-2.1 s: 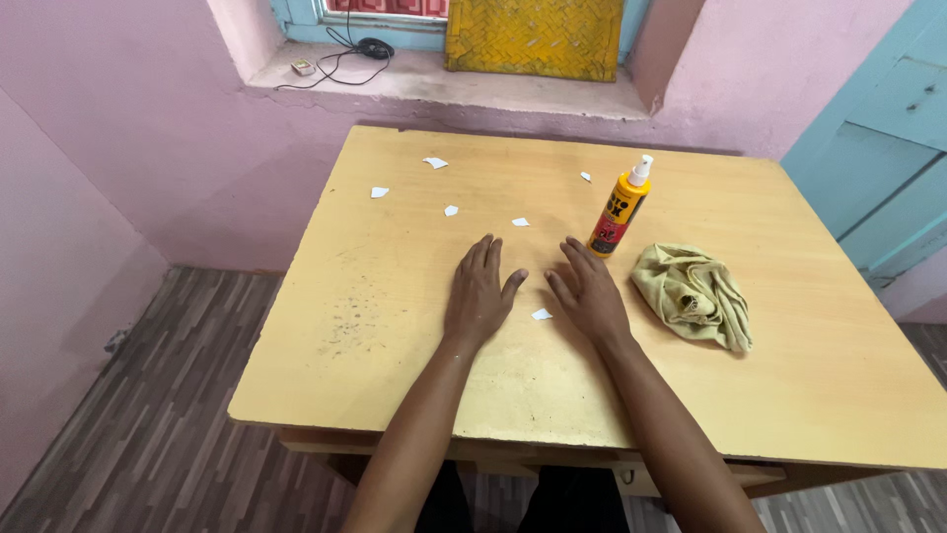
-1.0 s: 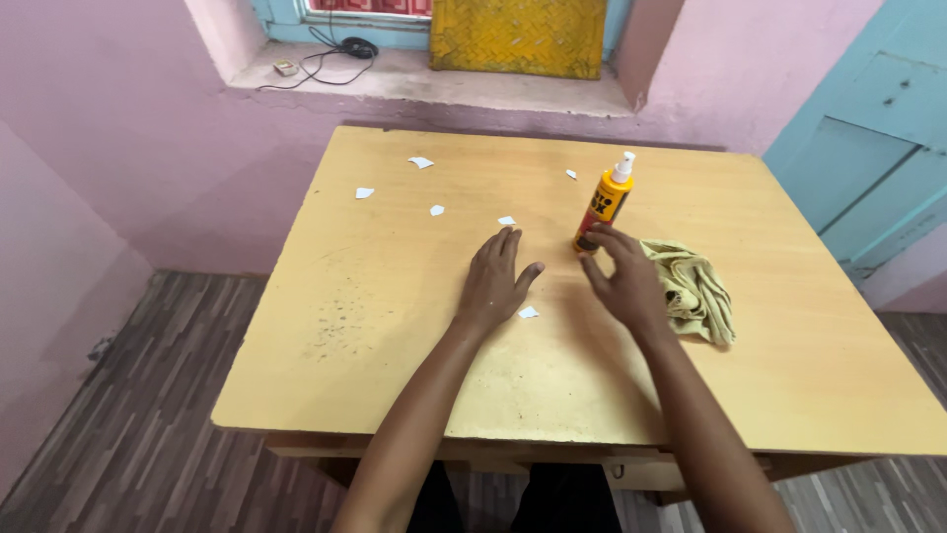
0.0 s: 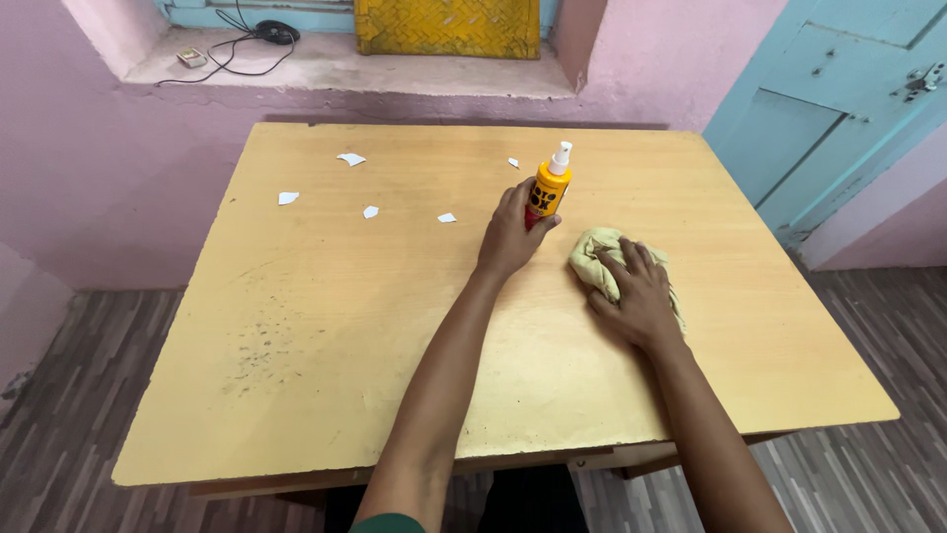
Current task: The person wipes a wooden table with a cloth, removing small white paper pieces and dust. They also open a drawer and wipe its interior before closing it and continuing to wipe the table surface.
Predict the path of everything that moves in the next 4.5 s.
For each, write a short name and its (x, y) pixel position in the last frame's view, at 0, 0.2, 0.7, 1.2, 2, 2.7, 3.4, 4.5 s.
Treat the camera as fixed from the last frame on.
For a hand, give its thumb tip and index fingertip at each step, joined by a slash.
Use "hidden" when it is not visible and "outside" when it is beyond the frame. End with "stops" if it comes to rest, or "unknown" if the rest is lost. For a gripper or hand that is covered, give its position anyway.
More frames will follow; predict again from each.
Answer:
yellow spray bottle: (547, 190) (503, 194) (286, 243) (304, 251) (426, 212) (559, 221) (540, 229) (540, 229)
pale yellow-green cloth: (616, 266) (612, 265) (534, 269) (557, 268) (578, 267) (576, 317) (475, 274) (302, 334)
white paper scrap: (461, 322) (461, 322) (461, 322) (461, 322) (461, 322) (461, 322) (461, 322) (261, 357)
left hand: (561, 216)/(534, 176) (522, 216)/(492, 186) (321, 242)/(291, 228) (340, 250)/(313, 232) (460, 223)/(431, 191) (574, 250)/(546, 213) (282, 297)/(271, 282) (206, 308)/(200, 293)
right hand: (592, 298)/(600, 252) (599, 291)/(607, 251) (524, 285)/(538, 253) (556, 264)/(565, 236) (578, 269)/(584, 243) (557, 331)/(575, 297) (475, 273)/(484, 245) (330, 318)/(328, 296)

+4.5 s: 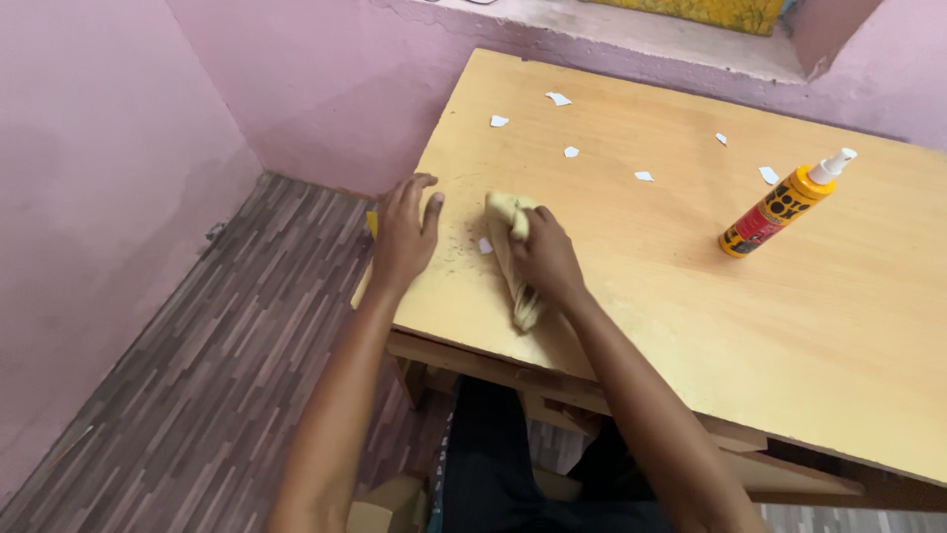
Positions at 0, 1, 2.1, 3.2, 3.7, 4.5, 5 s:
pale yellow-green cloth: (511, 240) (599, 227) (630, 196) (603, 223) (473, 200) (451, 220) (626, 221)
left hand: (441, 194)/(434, 181) (594, 225)/(596, 220) (608, 231)/(606, 246) (397, 198)/(390, 195) (342, 180)/(389, 195) (339, 142)/(367, 154) (437, 214)/(406, 187)
right hand: (516, 238)/(518, 218) (602, 227)/(617, 196) (629, 195)/(647, 214) (591, 226)/(612, 219) (477, 221)/(488, 186) (461, 252)/(467, 201) (616, 225)/(637, 221)

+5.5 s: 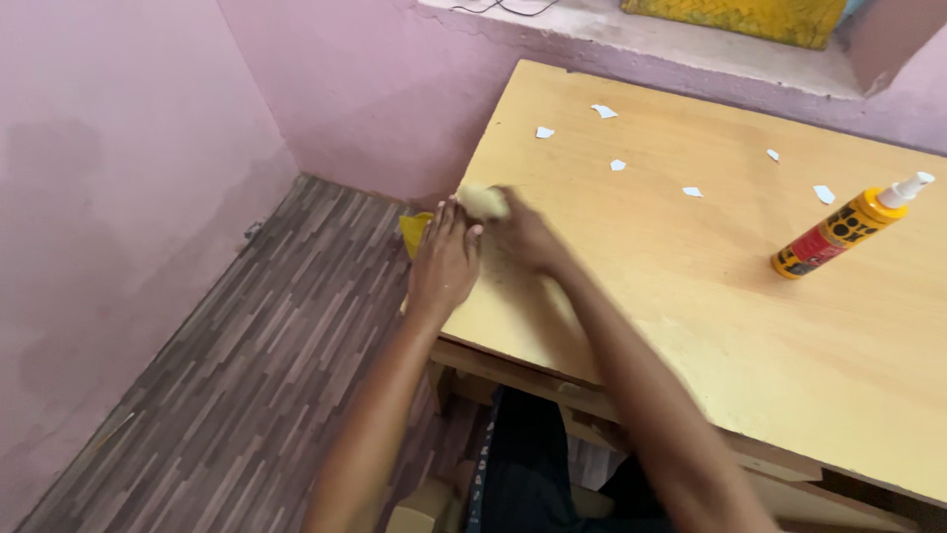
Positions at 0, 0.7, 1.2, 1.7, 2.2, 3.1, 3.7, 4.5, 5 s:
pale yellow-green cloth: (481, 203) (512, 179) (516, 148) (438, 211) (570, 210) (570, 284) (677, 261) (592, 280) (674, 250)
left hand: (476, 228)/(457, 205) (441, 194)/(437, 192) (395, 184)/(413, 187) (384, 196)/(404, 203) (448, 210)/(435, 180) (467, 231)/(457, 187) (491, 233)/(479, 196) (529, 236)/(519, 206) (578, 247)/(562, 210)
right hand: (491, 216)/(501, 188) (510, 187)/(525, 167) (521, 160)/(531, 135) (449, 232)/(448, 194) (573, 227)/(579, 196) (551, 295)/(573, 283) (675, 281)/(693, 246) (600, 313)/(613, 271) (660, 253)/(686, 234)

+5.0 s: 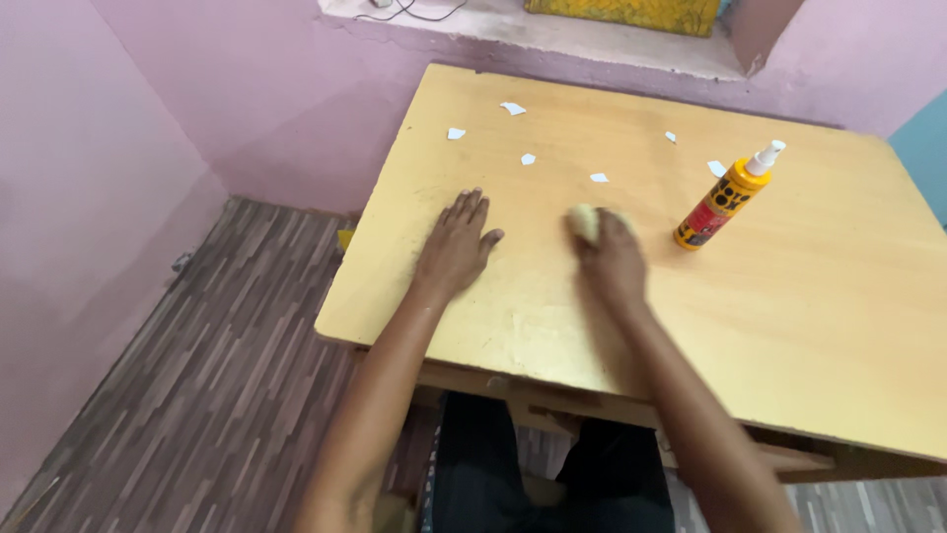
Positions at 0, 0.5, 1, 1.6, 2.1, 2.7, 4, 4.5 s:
pale yellow-green cloth: (587, 224) (587, 158) (523, 159) (563, 133) (517, 118) (446, 150) (480, 148) (395, 153)
white paper scrap: (599, 178) (599, 178) (599, 178) (599, 178) (599, 178) (445, 167) (391, 181) hidden
left hand: (500, 231)/(482, 197) (489, 194)/(469, 168) (480, 174)/(453, 151) (472, 174)/(443, 155) (464, 169)/(440, 152) (401, 176)/(380, 155) (355, 173)/(334, 141) (358, 160)/(331, 124)
right hand: (574, 228)/(597, 208) (586, 182)/(601, 151) (521, 167)/(530, 146) (560, 141)/(571, 122) (518, 133)/(527, 105) (450, 164)/(453, 140) (479, 154)/(493, 131) (403, 163)/(408, 142)

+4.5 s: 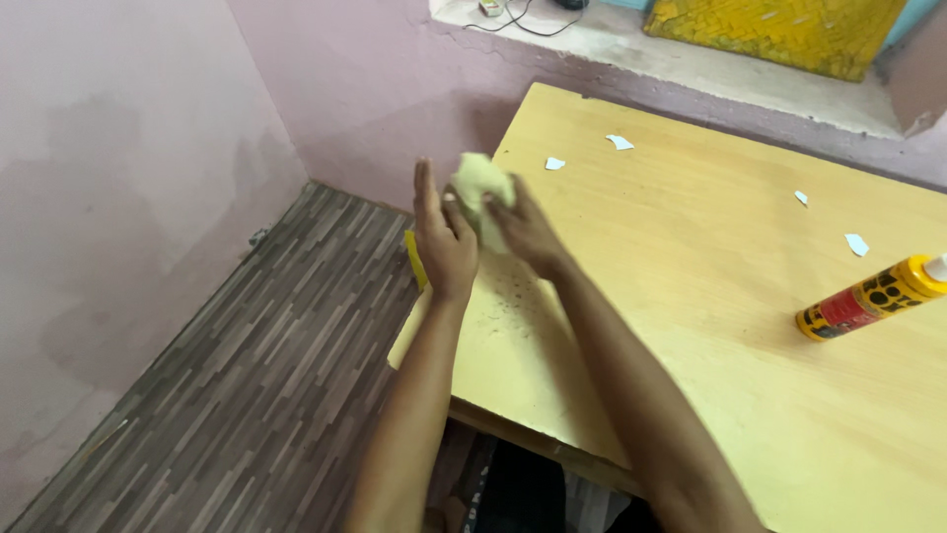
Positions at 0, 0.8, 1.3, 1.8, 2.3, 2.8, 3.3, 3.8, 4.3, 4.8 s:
pale yellow-green cloth: (481, 188) (565, 162) (574, 146) (491, 142) (610, 110) (666, 145) (546, 139) (587, 209) (615, 212) (647, 187)
white paper scrap: (555, 163) (542, 158) (493, 150) (471, 155) hidden hidden hidden hidden hidden hidden
white paper scrap: (620, 142) (620, 142) (620, 142) (620, 142) (620, 142) (620, 142) (529, 107) (540, 116) stops
left hand: (445, 199)/(423, 159) (526, 200)/(503, 176) (525, 200)/(507, 177) (516, 204)/(507, 178) (525, 202)/(506, 175) (532, 184)/(516, 181) (540, 169)/(508, 130) (597, 183)/(599, 178) (620, 202)/(611, 211) (670, 227)/(630, 192)
right hand: (488, 200)/(496, 177) (561, 170)/(574, 151) (574, 157)/(585, 135) (500, 158)/(504, 134) (608, 131)/(621, 100) (653, 149)/(679, 150) (558, 138)/(553, 132) (615, 189)/(624, 163) (609, 247)/(637, 196) (630, 226)/(671, 186)

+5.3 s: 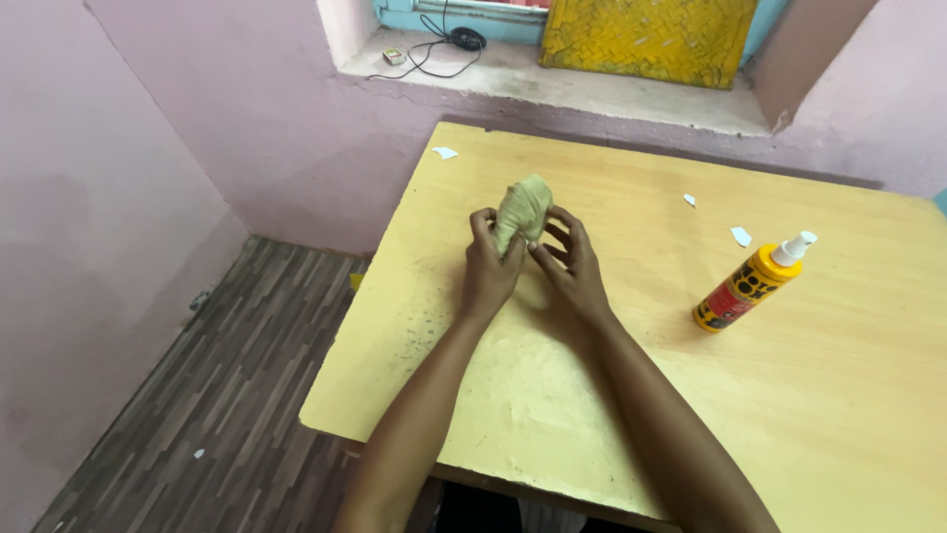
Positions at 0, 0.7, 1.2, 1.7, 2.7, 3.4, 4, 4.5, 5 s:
pale yellow-green cloth: (522, 212) (543, 244) (566, 228) (458, 206) (513, 207) (558, 198) (490, 178) (406, 192) (567, 248)
white paper scrap: (445, 152) (445, 152) (445, 152) (445, 152) (445, 152) (445, 152) (344, 175) hidden hidden
left hand: (523, 235)/(498, 211) (539, 265)/(537, 230) (552, 237)/(562, 216) (437, 223)/(448, 192) (502, 223)/(503, 197) (548, 215)/(559, 194) (481, 192)/(485, 169) (415, 201)/(408, 176) (545, 248)/(546, 246)
right hand: (534, 247)/(549, 210) (560, 242)/(556, 225) (623, 230)/(641, 212) (611, 231)/(625, 213) (605, 231)/(620, 218) (604, 233)/(618, 220) (598, 232)/(613, 218) (605, 230)/(616, 216) (563, 258)/(563, 241)

